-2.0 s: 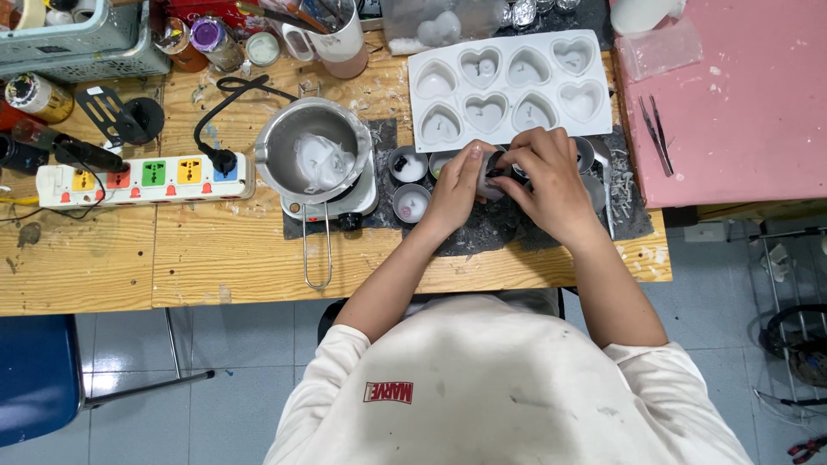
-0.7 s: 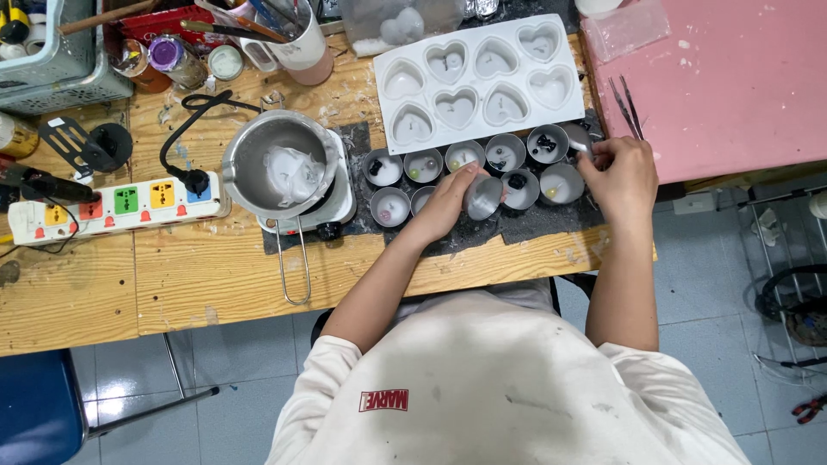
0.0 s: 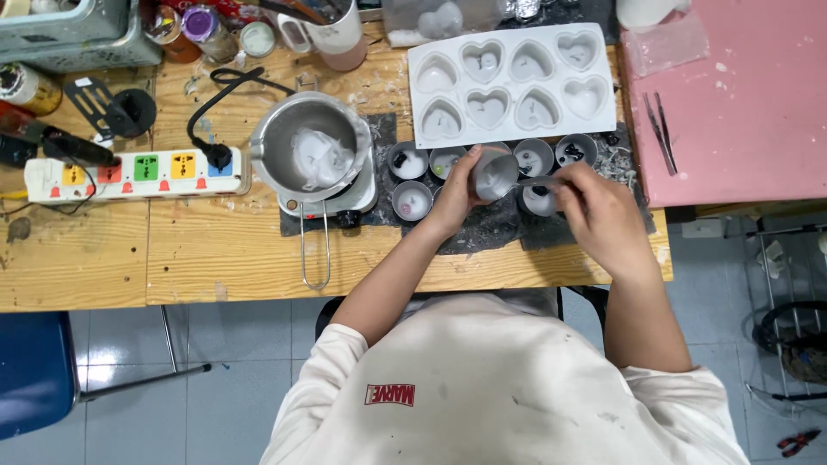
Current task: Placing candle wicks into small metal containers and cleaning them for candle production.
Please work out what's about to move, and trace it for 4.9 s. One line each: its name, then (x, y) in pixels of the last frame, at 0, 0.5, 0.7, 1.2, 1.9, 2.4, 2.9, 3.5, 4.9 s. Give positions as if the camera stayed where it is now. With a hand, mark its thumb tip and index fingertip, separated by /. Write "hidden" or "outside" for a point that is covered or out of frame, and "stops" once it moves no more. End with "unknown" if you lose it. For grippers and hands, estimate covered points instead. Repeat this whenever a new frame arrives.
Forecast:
small round metal cup: (495, 174) (476, 158) (475, 160) (469, 155) (460, 162) (462, 169) (462, 166) (463, 165) (460, 149)
metal spoon: (532, 183) (487, 170) (487, 156) (484, 162) (469, 161) (467, 167) (467, 169) (473, 166) (462, 147)
left hand: (471, 148)/(501, 154) (443, 135)/(480, 141) (442, 136)/(479, 140) (434, 133)/(472, 134) (427, 144)/(466, 142) (434, 143)/(471, 152) (435, 141)/(471, 149) (442, 138)/(472, 148) (431, 125)/(465, 122)
right hand: (559, 186)/(560, 178) (507, 176)/(514, 170) (521, 166)/(518, 161) (507, 174)/(502, 145) (504, 176)/(503, 174) (498, 184)/(494, 176) (478, 184)/(484, 182) (473, 181)/(484, 177) (493, 146)/(501, 132)

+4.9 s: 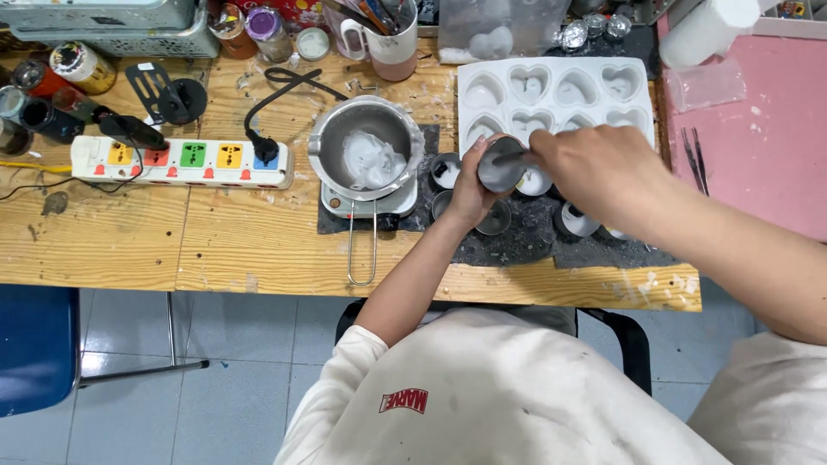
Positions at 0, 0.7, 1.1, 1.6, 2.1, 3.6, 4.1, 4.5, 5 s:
small round metal cup: (501, 164) (489, 172) (492, 174) (496, 171) (496, 170) (502, 169) (500, 170) (499, 178) (507, 182)
metal spoon: (519, 156) (500, 166) (498, 172) (501, 171) (499, 175) (513, 178) (510, 169) (507, 178) (515, 183)
left hand: (478, 138)/(508, 139) (461, 157)/(498, 153) (468, 153)/(506, 161) (479, 142)/(509, 161) (477, 142)/(506, 152) (479, 136)/(516, 157) (476, 141)/(509, 164) (473, 152)/(510, 165) (497, 145)/(520, 179)
right hand: (546, 159)/(554, 147) (529, 187)/(529, 180) (527, 194)/(524, 189) (519, 189)/(522, 193) (510, 188)/(517, 185) (555, 183)/(551, 176) (542, 180)/(550, 181) (536, 189)/(537, 185) (536, 199)/(537, 197)

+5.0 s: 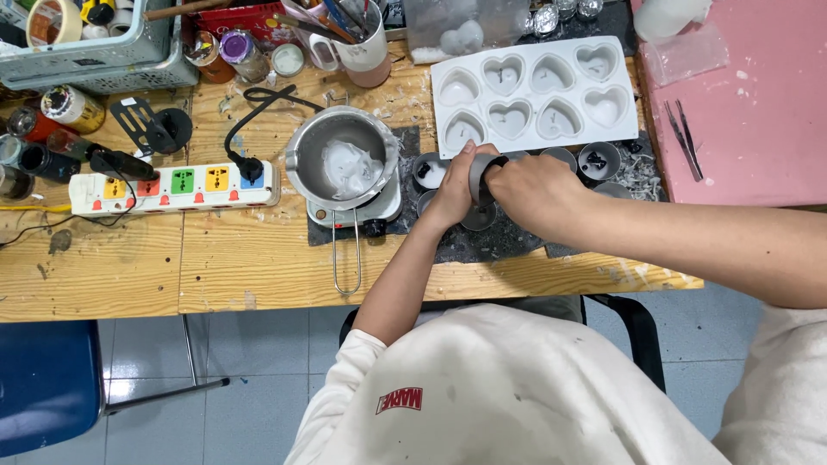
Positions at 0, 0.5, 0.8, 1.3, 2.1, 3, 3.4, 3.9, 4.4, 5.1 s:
small round metal cup: (485, 177) (491, 179) (480, 164) (476, 167) (473, 158) (478, 170) (475, 152) (473, 159) (475, 159) (484, 161)
metal spoon: (492, 178) (501, 181) (495, 173) (370, 135) (487, 150) (487, 150) (491, 133) (482, 137) (484, 143) (495, 140)
left hand: (470, 141)/(498, 173) (474, 149)/(500, 168) (445, 141)/(487, 151) (442, 136)/(485, 156) (444, 136)/(477, 137) (455, 149)/(482, 159) (454, 149)/(470, 128) (444, 138)/(470, 141) (447, 145)/(469, 133) (453, 141)/(486, 138)
right hand: (514, 192)/(516, 190) (506, 187)/(516, 192) (496, 175)/(515, 199) (368, 148)/(406, 126) (529, 149)/(530, 147) (518, 161)/(514, 157) (521, 144)/(518, 133) (507, 140)/(518, 139) (517, 146)/(520, 143) (503, 148)/(526, 152)

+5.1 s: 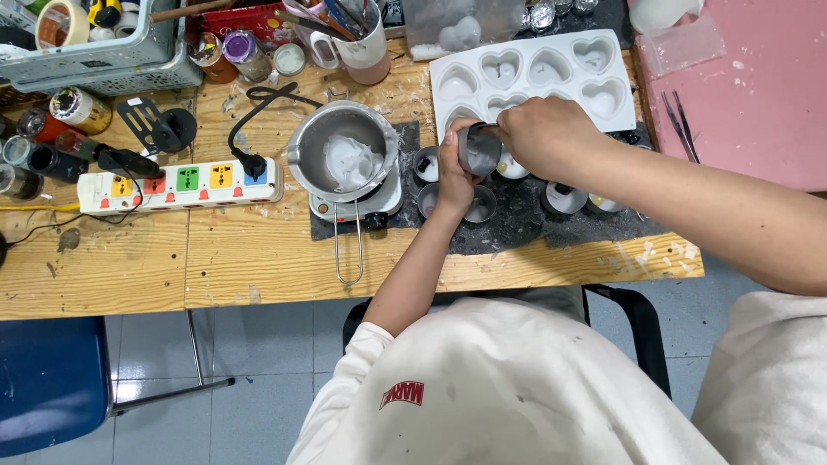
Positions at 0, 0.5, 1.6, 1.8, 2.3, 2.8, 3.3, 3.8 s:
metal spoon: (490, 128) (480, 139) (482, 139) (480, 130) (479, 134) (475, 138) (478, 134) (478, 143)
right hand: (497, 135)/(521, 139) (512, 137)/(519, 135) (522, 141)/(524, 137) (514, 137)/(519, 133) (516, 136)/(518, 134) (510, 140)/(516, 136) (504, 144)/(506, 142) (508, 158)/(510, 159)

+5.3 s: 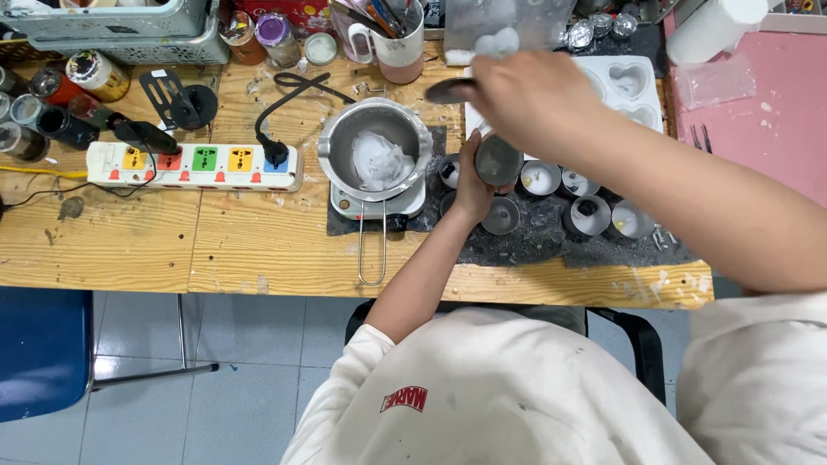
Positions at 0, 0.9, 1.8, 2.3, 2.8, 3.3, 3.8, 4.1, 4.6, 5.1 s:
small round metal cup: (498, 159) (502, 157) (497, 164) (510, 173) (510, 170) (514, 174) (488, 148) (502, 167) (504, 161) (513, 164)
metal spoon: (455, 90) (512, 152) (508, 159) (520, 169) (522, 169) (531, 185) (504, 156) (419, 117) (507, 108) (519, 160)
left hand: (472, 133)/(506, 143) (485, 129)/(513, 145) (478, 136)/(511, 151) (494, 149)/(520, 157) (496, 151)/(518, 158) (501, 158)/(525, 162) (457, 138)/(494, 144) (464, 134)/(508, 150) (481, 133)/(516, 139) (502, 134)/(532, 151)
right hand: (461, 98)/(493, 89) (552, 159)/(556, 152) (538, 164)/(545, 163) (542, 181)/(544, 183) (522, 182)/(534, 189) (520, 183)/(531, 211) (498, 140)/(511, 179) (416, 130)/(443, 111) (514, 116)/(539, 108) (556, 170)/(550, 154)

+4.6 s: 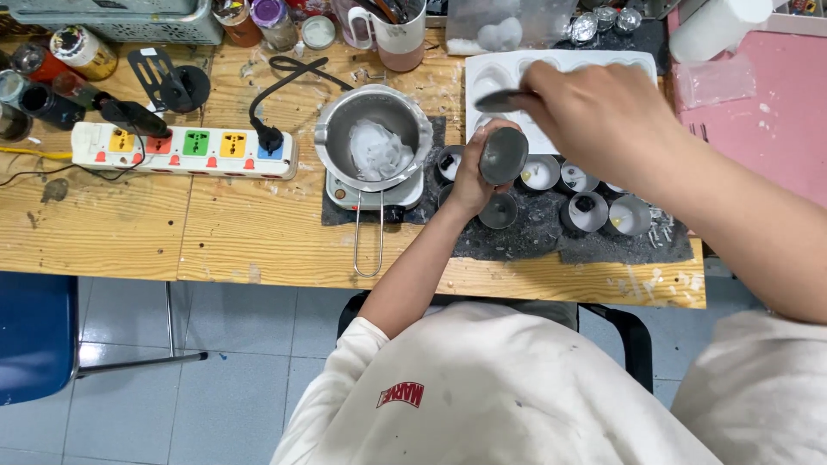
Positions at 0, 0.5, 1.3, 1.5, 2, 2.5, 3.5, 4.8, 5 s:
small round metal cup: (503, 155) (512, 158) (520, 172) (518, 168) (489, 135) (495, 152) (497, 148) (509, 164) (516, 169)
metal spoon: (508, 101) (518, 154) (530, 173) (532, 179) (504, 142) (410, 94) (535, 113) (518, 163) (524, 166)
left hand: (480, 126)/(516, 133) (501, 128)/(531, 145) (508, 146)/(529, 166) (506, 143)/(529, 162) (459, 126)/(498, 130) (462, 121)/(508, 140) (461, 129)/(503, 123) (493, 135)/(524, 150) (498, 141)/(527, 152)
right hand: (515, 109)/(541, 101) (555, 165)/(550, 148) (528, 185)/(535, 195) (520, 177)/(530, 203) (502, 127)/(508, 163) (407, 112)/(434, 86) (531, 135)/(544, 119) (547, 175)/(551, 178) (552, 182)/(552, 184)

